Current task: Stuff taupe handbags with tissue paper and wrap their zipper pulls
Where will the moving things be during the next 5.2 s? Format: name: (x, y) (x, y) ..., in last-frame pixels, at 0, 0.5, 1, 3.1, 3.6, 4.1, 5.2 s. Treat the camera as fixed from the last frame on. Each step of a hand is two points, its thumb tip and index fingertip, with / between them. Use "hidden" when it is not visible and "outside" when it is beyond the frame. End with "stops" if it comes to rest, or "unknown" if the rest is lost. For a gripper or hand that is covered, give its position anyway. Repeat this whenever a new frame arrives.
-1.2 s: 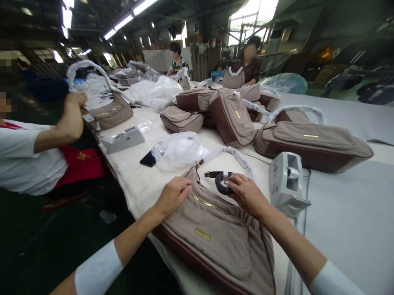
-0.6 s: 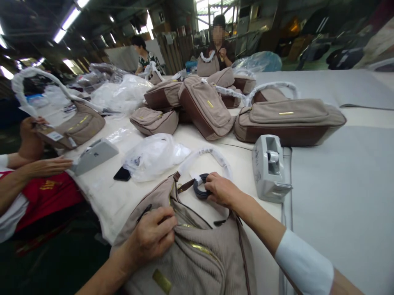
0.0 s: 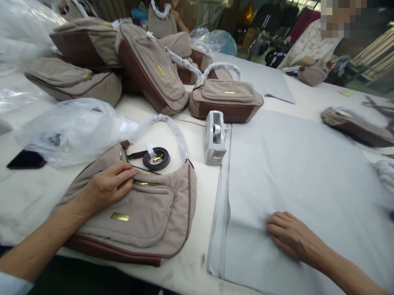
sheet of white tissue paper: (302, 197) (312, 203) (325, 201) (292, 200) (287, 202) (240, 210) (185, 196)
left hand: (132, 179)/(139, 173) (285, 282)/(261, 229) (302, 280)/(294, 244) (252, 194)/(248, 189) (311, 234)/(291, 218) outside/(294, 267) (231, 253)/(223, 229)
right hand: (272, 237)/(272, 242) (303, 245)/(298, 240) (279, 210)/(279, 216) (347, 202)/(356, 201) (302, 239)/(288, 215) (298, 231)/(260, 222) (254, 230)/(250, 232)

